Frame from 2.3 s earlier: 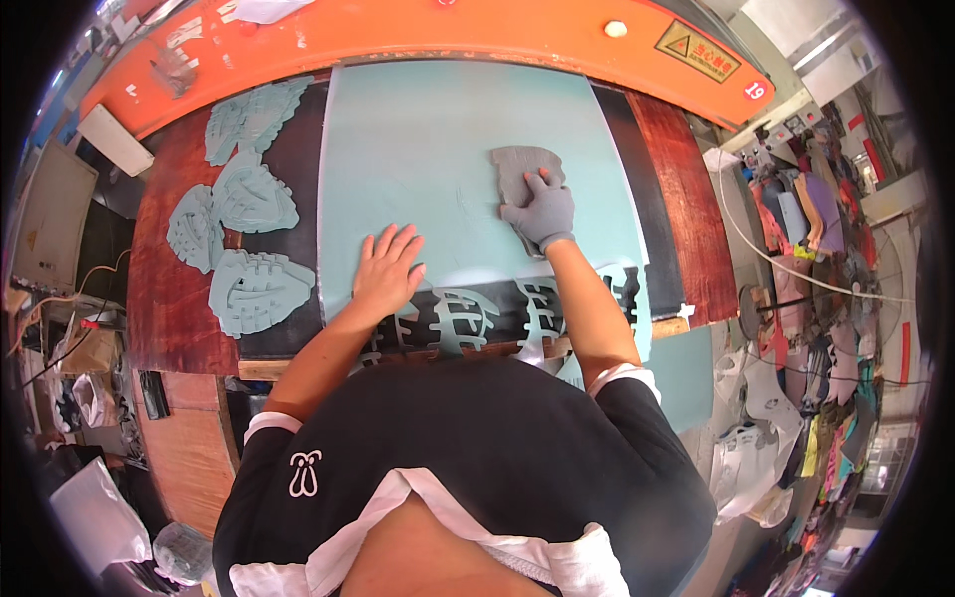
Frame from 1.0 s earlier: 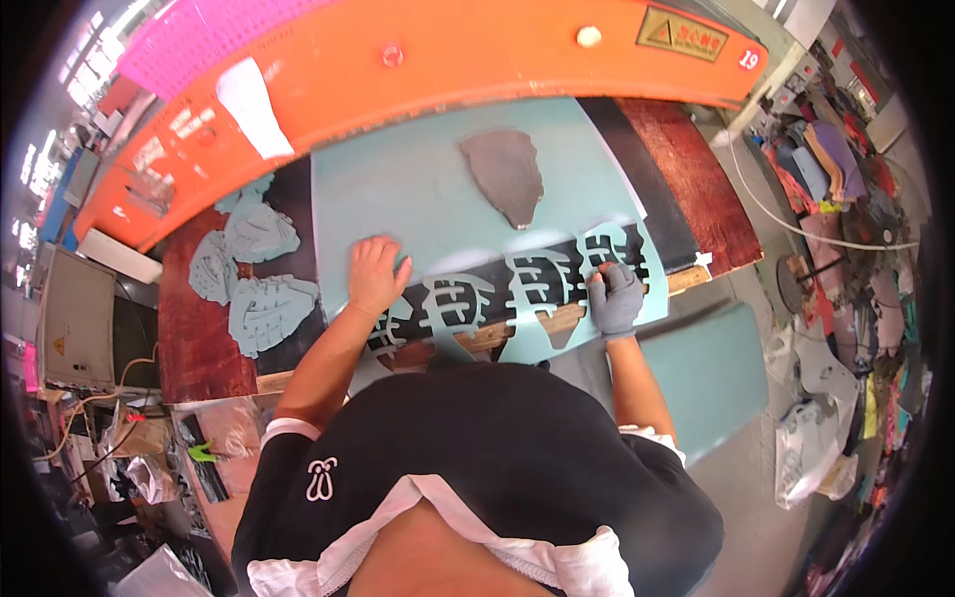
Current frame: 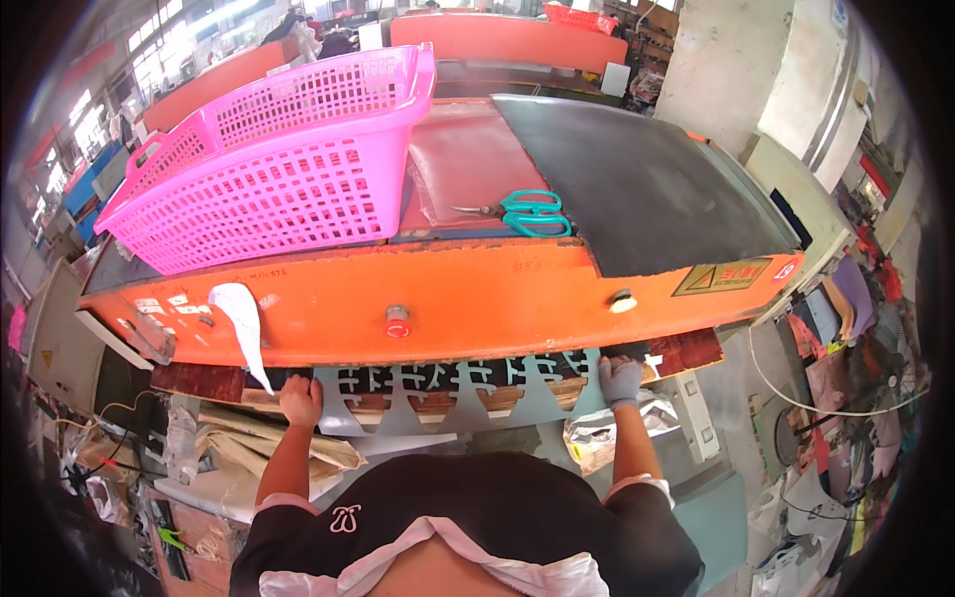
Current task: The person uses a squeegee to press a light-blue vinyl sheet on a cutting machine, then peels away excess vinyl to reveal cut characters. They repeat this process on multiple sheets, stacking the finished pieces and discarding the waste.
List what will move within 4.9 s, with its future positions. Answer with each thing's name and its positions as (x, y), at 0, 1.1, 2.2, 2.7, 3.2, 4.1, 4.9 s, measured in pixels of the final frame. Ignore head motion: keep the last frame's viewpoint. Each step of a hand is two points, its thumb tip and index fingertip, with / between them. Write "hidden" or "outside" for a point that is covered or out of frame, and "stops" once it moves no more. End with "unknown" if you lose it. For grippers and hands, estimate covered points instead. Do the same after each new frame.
gray metal cutting die: (502, 316) (502, 316) (550, 502) (573, 500) (571, 501) (575, 506) hidden
large light-blue vinyl sheet: (463, 385) (454, 451) (461, 500) (461, 500) (461, 500) (461, 500) (470, 550)
red wooden sliding table with black mat: (440, 381) (427, 450) (438, 498) (438, 498) (438, 498) (438, 498) (443, 541)
left hand: (314, 383)/(309, 393) (316, 512)/(309, 522) (453, 563)/(453, 540) (449, 566)/(449, 543) (449, 568)/(450, 544) (453, 571)/(449, 546) (328, 591)/(321, 590)
right hand: (604, 360)/(607, 370) (626, 476)/(636, 468) (544, 502)/(564, 464) (550, 514)/(577, 477) (550, 514)/(574, 477) (621, 575)/(637, 567) (653, 544)/(645, 536)

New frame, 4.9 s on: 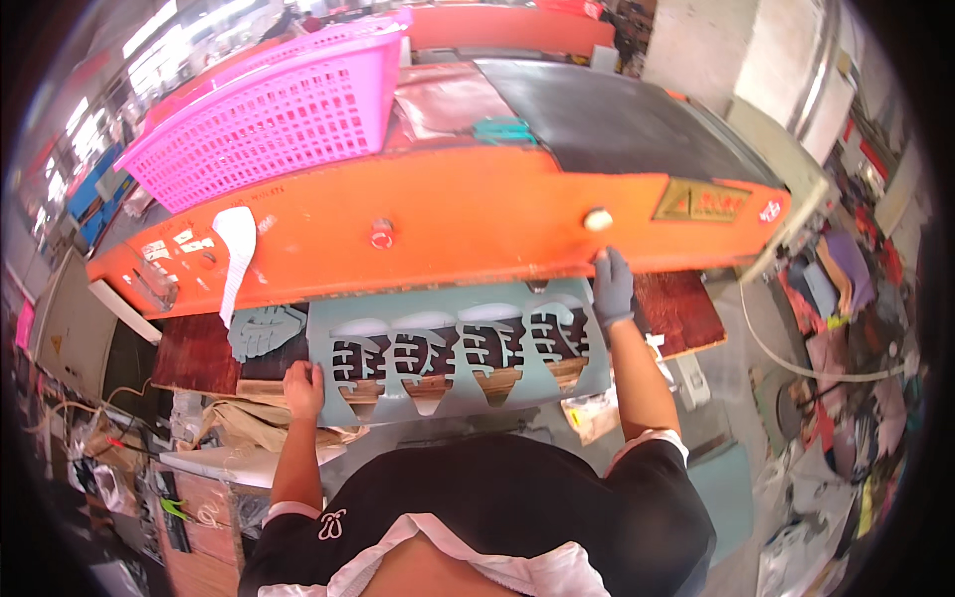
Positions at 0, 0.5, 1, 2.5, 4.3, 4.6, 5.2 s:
gray metal cutting die: hidden hidden hidden (686, 407) (707, 470) stops
large light-blue vinyl sheet: (455, 336) (458, 368) (454, 364) (411, 450) (439, 474) (422, 448) (414, 458)
red wooden sliding table with black mat: (433, 340) (433, 363) (425, 359) (383, 468) stops
left hand: (316, 368)/(311, 371) (314, 373)/(306, 366) (318, 370)/(308, 360) (331, 558)/(320, 555) (326, 545)/(318, 534) (315, 539)/(349, 526) (316, 535)/(356, 524)
right hand: (599, 251)/(594, 257) (605, 340)/(609, 343) (604, 343)/(611, 349) (671, 394)/(684, 375) (465, 563)/(456, 543) (400, 546)/(372, 506) (393, 535)/(377, 503)

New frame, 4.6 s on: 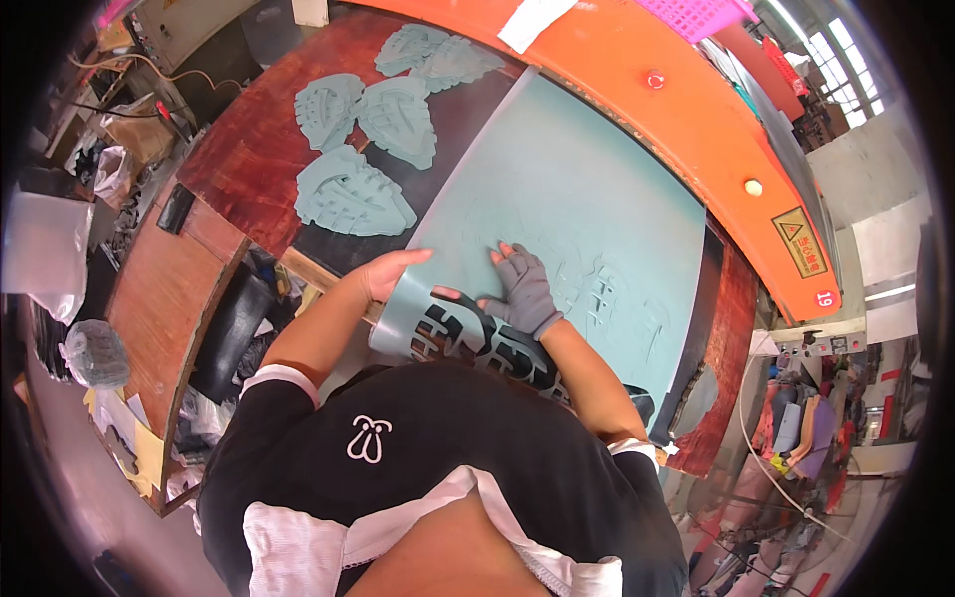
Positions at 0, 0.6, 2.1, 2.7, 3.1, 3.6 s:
large light-blue vinyl sheet: (560, 239) (563, 236) (572, 259) (568, 242) (564, 243) (572, 249)
light-blue vinyl cutout pieces: hidden (486, 234) (557, 267) (537, 304) (578, 245) (695, 164)
left hand: (427, 249)/(454, 261) (442, 241)/(480, 255) (484, 319)/(488, 338) (516, 319)/(533, 321) (507, 314)/(522, 324) (501, 318)/(517, 332)
right hand: (484, 303)/(499, 252) (501, 282)/(503, 252) (576, 291)/(565, 287) (541, 335)/(544, 314) (611, 258)/(606, 270) (727, 170)/(715, 172)

